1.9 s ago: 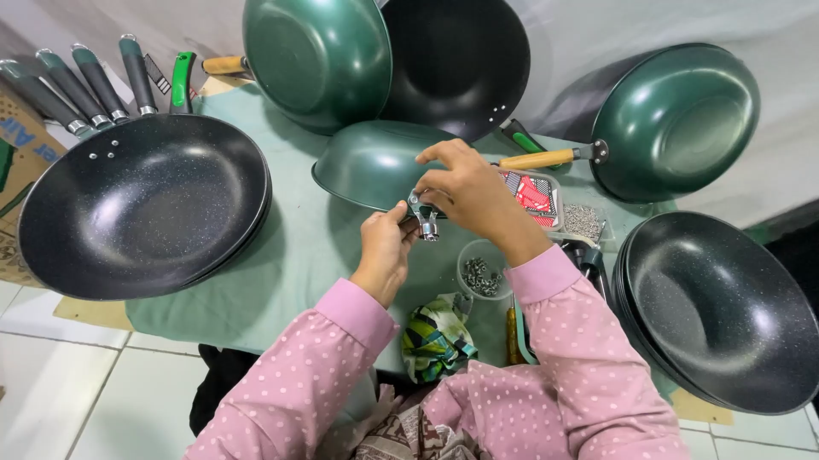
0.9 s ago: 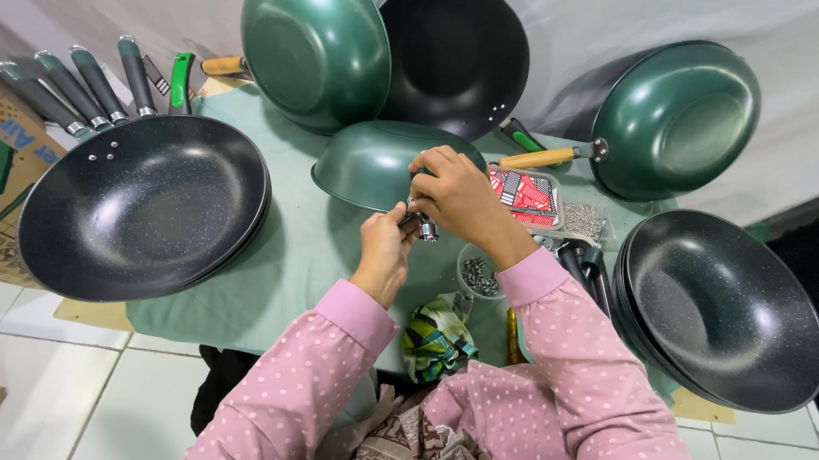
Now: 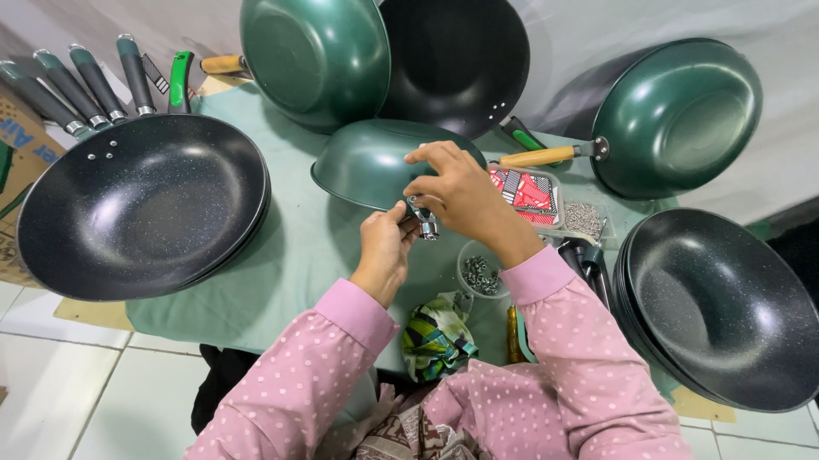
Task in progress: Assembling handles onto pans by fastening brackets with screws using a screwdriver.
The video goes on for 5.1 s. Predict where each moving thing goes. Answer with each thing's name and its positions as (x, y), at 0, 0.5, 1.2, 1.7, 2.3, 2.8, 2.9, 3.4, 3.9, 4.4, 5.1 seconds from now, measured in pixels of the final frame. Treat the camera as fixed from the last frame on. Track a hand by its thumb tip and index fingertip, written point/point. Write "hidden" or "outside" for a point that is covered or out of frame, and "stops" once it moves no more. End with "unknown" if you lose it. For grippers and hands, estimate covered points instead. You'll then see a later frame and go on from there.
right hand: (417, 198)/(414, 194) (407, 201)/(419, 197) (441, 155)/(447, 157) (419, 201)/(414, 201) (408, 201)/(419, 198) (420, 175)/(437, 177) (426, 170)/(438, 170) (418, 198)/(414, 200) (408, 199)/(420, 200) (413, 185)/(436, 183) (415, 195)/(419, 198)

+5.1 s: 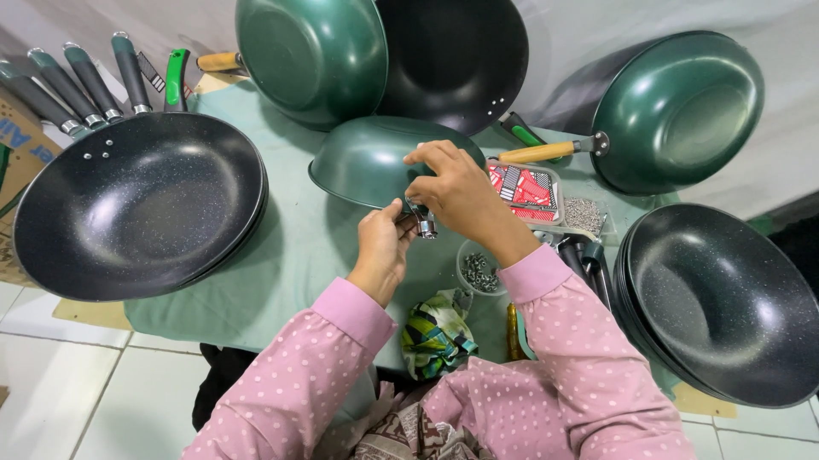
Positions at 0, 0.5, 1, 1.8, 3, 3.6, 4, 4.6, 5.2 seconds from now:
right hand: (412, 193)/(415, 195) (409, 195)/(418, 196) (419, 182)/(426, 180) (403, 198)/(416, 197) (411, 196)/(411, 195) (404, 198)/(417, 196) (415, 169)/(429, 172) (409, 192)/(413, 190) (403, 198)/(417, 196)

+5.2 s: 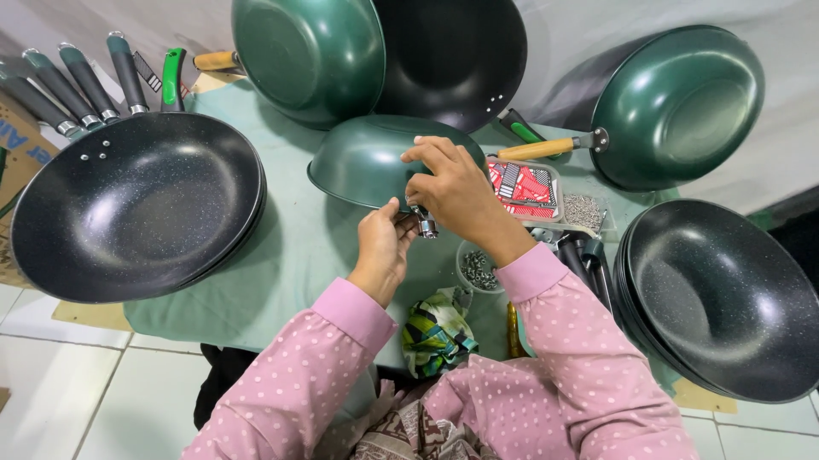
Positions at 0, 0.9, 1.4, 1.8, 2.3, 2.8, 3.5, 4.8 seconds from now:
right hand: (401, 196)/(416, 193) (420, 158)/(429, 160) (407, 193)/(412, 195) (402, 195)/(413, 193) (407, 193)/(417, 192) (411, 191)/(417, 189) (410, 198)/(416, 202) (468, 187)/(449, 139)

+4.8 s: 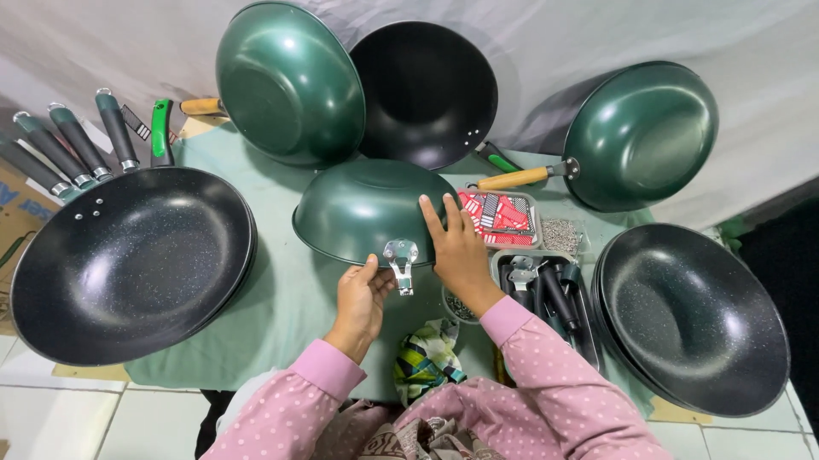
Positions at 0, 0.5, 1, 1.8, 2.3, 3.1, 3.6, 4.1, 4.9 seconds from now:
green wok with black interior and metal bracket: (377, 212) (369, 201) (380, 202) (374, 237) stops
left hand: (374, 254)/(374, 270) (376, 244)/(387, 252) (421, 284)/(421, 270) (418, 304)/(422, 299) (423, 305)/(422, 300) (523, 341)/(528, 332) (571, 355)/(571, 338) (561, 356)/(560, 346) (552, 348)/(554, 337)
right hand: (444, 236)/(423, 197) (451, 220)/(434, 192) (454, 245)/(466, 214) (429, 272)/(439, 266) (443, 286)/(460, 262) (572, 285)/(564, 271) (579, 303)/(572, 292) (573, 310)/(569, 300) (569, 310)/(562, 299)

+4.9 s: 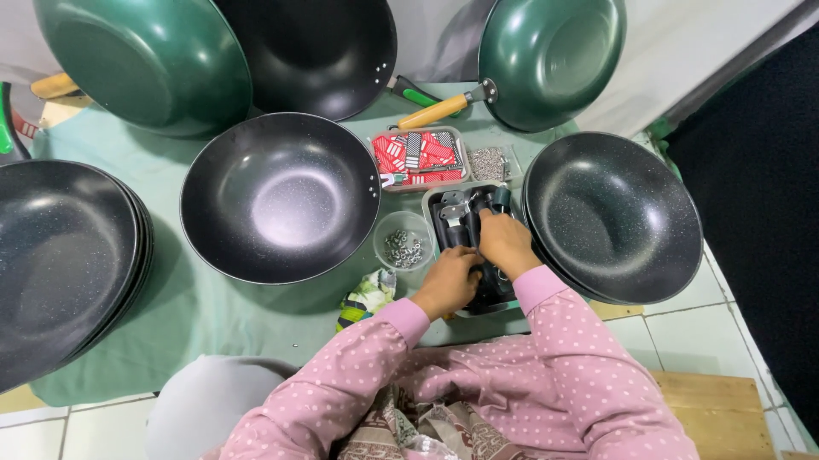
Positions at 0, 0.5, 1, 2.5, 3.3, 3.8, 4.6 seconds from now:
green wok with black interior and metal bracket: (282, 198) (282, 198) (282, 198) (282, 198) (284, 203) (285, 211) (289, 213)
yellow-handled screwdriver: (439, 300) (439, 300) hidden (320, 196) (272, 184) (306, 186) (326, 202)
left hand: (477, 273)/(480, 262) (438, 240)/(444, 232) (416, 292)/(416, 294) (316, 206)/(335, 212) (272, 210)/(268, 205) (288, 210)/(282, 197) (301, 223)/(300, 206)
right hand: (491, 233)/(485, 224) (456, 234)/(454, 236) (433, 295)/(428, 293) (318, 253)/(312, 248) (310, 288)/(314, 280) (360, 198)/(352, 194) (392, 193)/(382, 184)

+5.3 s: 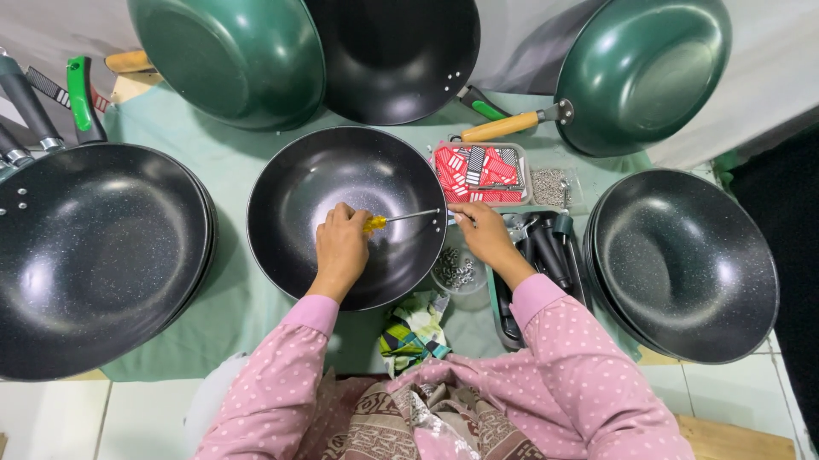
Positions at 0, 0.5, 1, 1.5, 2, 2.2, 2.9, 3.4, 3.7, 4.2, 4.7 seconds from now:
left hand: (367, 236)/(367, 221) (366, 234)/(361, 216) (367, 232)/(360, 217) (362, 228)/(358, 209) (366, 221)/(361, 208) (356, 213)/(351, 199) (344, 206)/(333, 200) stops

